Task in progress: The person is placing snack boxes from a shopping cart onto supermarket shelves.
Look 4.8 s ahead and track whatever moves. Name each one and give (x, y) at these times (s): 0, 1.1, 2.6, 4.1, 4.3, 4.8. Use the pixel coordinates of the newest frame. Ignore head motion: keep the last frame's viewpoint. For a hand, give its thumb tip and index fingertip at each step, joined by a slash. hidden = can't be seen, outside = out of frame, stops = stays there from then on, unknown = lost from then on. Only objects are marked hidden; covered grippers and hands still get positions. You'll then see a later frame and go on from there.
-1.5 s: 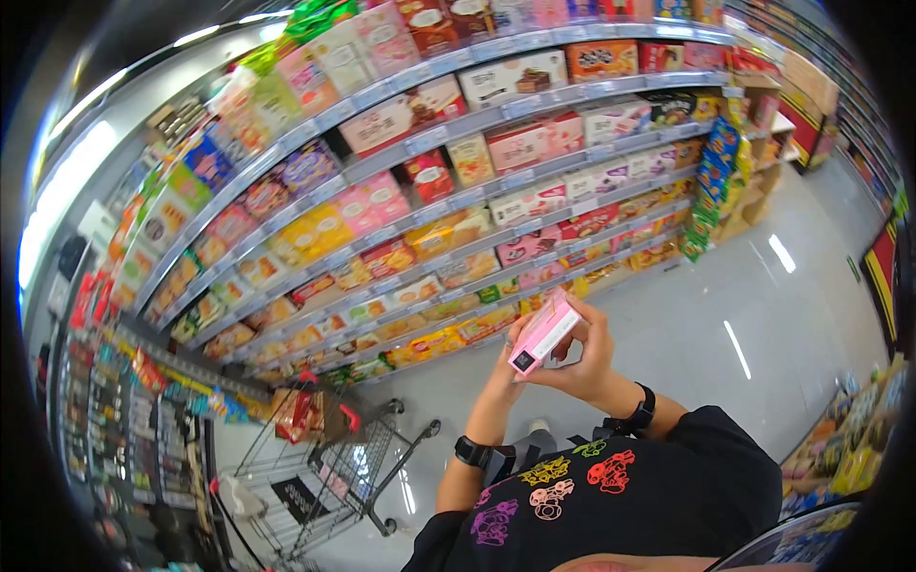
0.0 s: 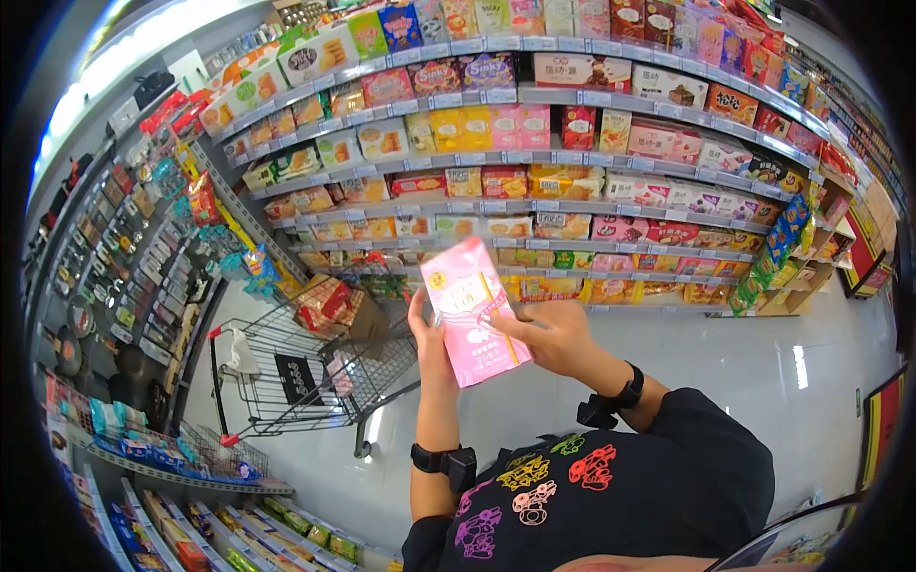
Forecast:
pink biscuit stick box: (474, 312) (517, 231) (553, 200) (634, 131) (605, 109) (538, 98)
left hand: (445, 316)/(419, 289) (498, 237)/(480, 211) (520, 179)/(540, 194) (612, 147)/(617, 115) (586, 125)/(592, 99) (522, 104)/(522, 85)
right hand: (518, 335)/(494, 321) (563, 254)/(542, 236) (585, 189)/(571, 183) (630, 138)/(634, 125) (604, 113)/(612, 101) (537, 105)/(539, 92)

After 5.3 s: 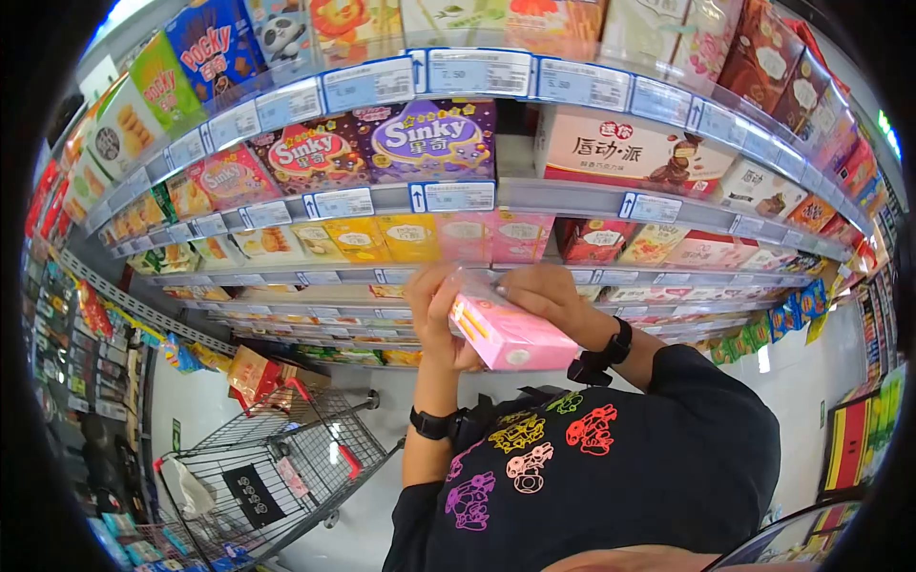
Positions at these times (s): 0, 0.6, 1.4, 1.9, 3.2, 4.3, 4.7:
pink biscuit stick box: (504, 326) (563, 287) (538, 270) (531, 280) (520, 288) (546, 278) (543, 249)
left hand: (495, 318)/(462, 278) (513, 273)/(518, 239) (503, 257)/(528, 224) (498, 243)/(519, 217) (517, 241)/(517, 217) (518, 232)/(510, 222) (531, 234)/(519, 226)
right hand: (515, 312)/(509, 293) (574, 302)/(576, 276) (552, 291)/(550, 260) (553, 306)/(548, 282) (533, 307)/(522, 287) (570, 277)/(567, 249) (559, 264)/(566, 237)

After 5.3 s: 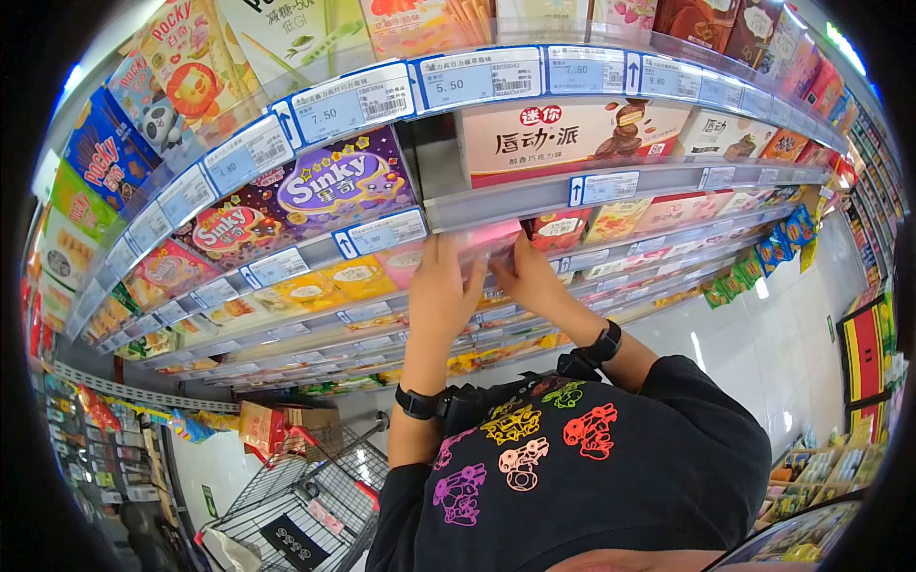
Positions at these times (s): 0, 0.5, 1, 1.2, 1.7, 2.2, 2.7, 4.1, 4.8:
pink biscuit stick box: (488, 242) (486, 241) (475, 245) (472, 244) (466, 236) stops
left hand: (482, 260)/(461, 238) (478, 278)/(456, 235) (462, 283)/(452, 264) (457, 284)/(451, 265) (466, 304)/(465, 284) (529, 397)/(529, 391) (508, 550)/(512, 544) (305, 559)/(310, 556) (308, 531)/(318, 530)
right hand: (493, 266)/(509, 223) (482, 261)/(497, 220) (474, 260)/(486, 221) (472, 266)/(487, 216) (484, 282)/(500, 223) (542, 372)/(528, 352) (543, 435)/(547, 432) (295, 523)/(299, 523) (329, 512)/(336, 513)

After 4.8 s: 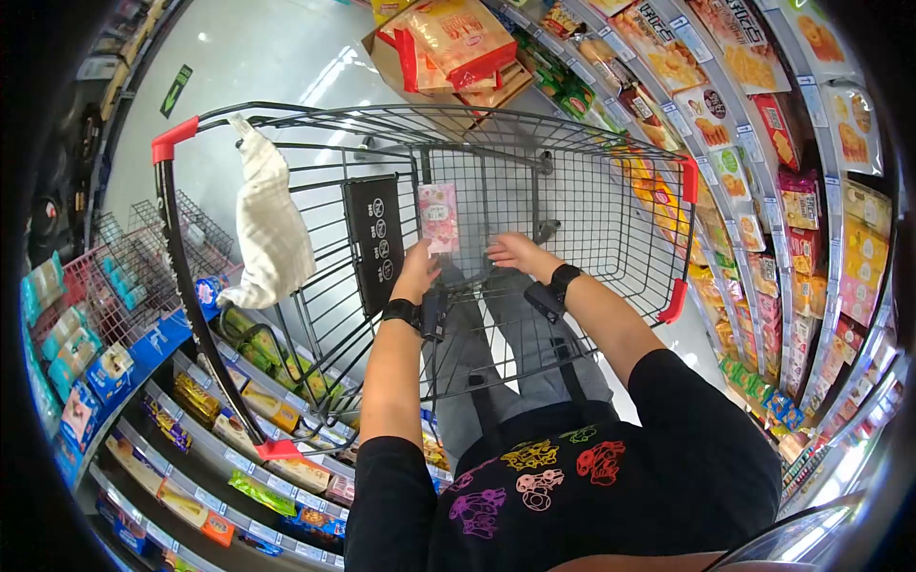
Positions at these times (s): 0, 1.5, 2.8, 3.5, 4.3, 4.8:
rose-patterned Pejoy box: (438, 217) (438, 217) (554, 382) (552, 547) (760, 413) (808, 386)
left hand: (427, 238)/(427, 239) (444, 248)/(433, 242) (538, 367)/(552, 363) (540, 566)/(562, 551) (775, 411)/(777, 406) (824, 400)/(828, 376)
right hand: (494, 235)/(490, 240) (459, 233)/(459, 233) (573, 396)/(568, 402) outside (785, 434)/(779, 446) (813, 404)/(811, 399)

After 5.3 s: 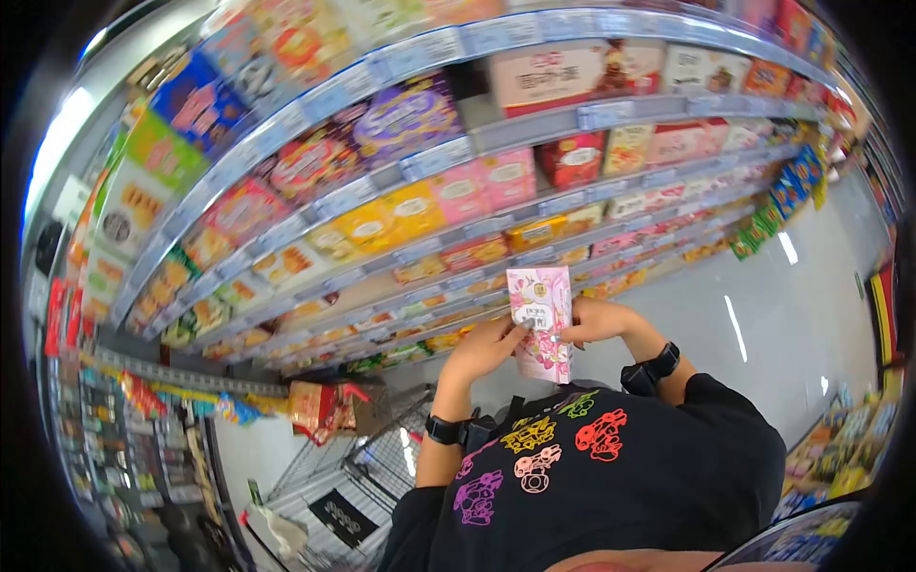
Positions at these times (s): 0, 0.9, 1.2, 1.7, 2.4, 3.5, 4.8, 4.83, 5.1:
rose-patterned Pejoy box: (541, 323) (427, 357) (484, 392) (525, 405) (698, 425) (722, 247) (734, 339) (735, 337) (730, 301)
left hand: (523, 328)/(519, 330) (418, 391)/(405, 385) (420, 426)/(424, 400) outside (760, 505)/(782, 471) (706, 241)/(698, 252) (722, 356)/(713, 358) (722, 356)/(713, 357) (703, 293)/(701, 309)
right hand: (557, 338)/(558, 337) (448, 387)/(452, 362) (503, 402)/(508, 393) (551, 414)/(553, 404) (704, 442)/(703, 429) (732, 236)/(716, 236) (748, 326)/(725, 326) (748, 325)/(725, 324) (751, 282)/(749, 299)

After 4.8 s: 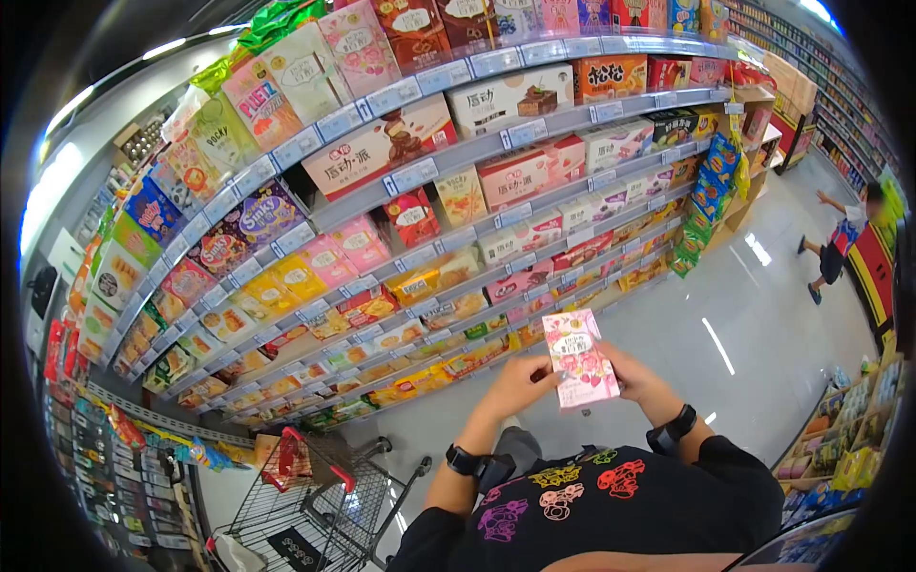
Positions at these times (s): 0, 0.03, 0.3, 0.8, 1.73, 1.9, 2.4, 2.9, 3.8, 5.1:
rose-patterned Pejoy box: (580, 357) (580, 355) (516, 317) (405, 279) (356, 36) (353, 37) (357, 43) (356, 40) (357, 36) (353, 46)
left hand: (556, 376)/(549, 379) (555, 376)/(547, 378) (472, 313)/(472, 329) (366, 278)/(371, 289) (352, 97)/(331, 64) (353, 95)/(333, 65) (369, 86)/(338, 57) (368, 89)/(352, 76) (365, 95)/(359, 83) (376, 94)/(362, 78)
right hand: (593, 341)/(571, 346) (593, 339)/(570, 344) (534, 292)/(525, 310) (425, 253)/(407, 270) (387, 47)/(383, 24) (385, 46)/(383, 25) (390, 47)/(390, 15) (390, 52)/(388, 36) (376, 41)/(375, 26) (359, 42)/(341, 7)

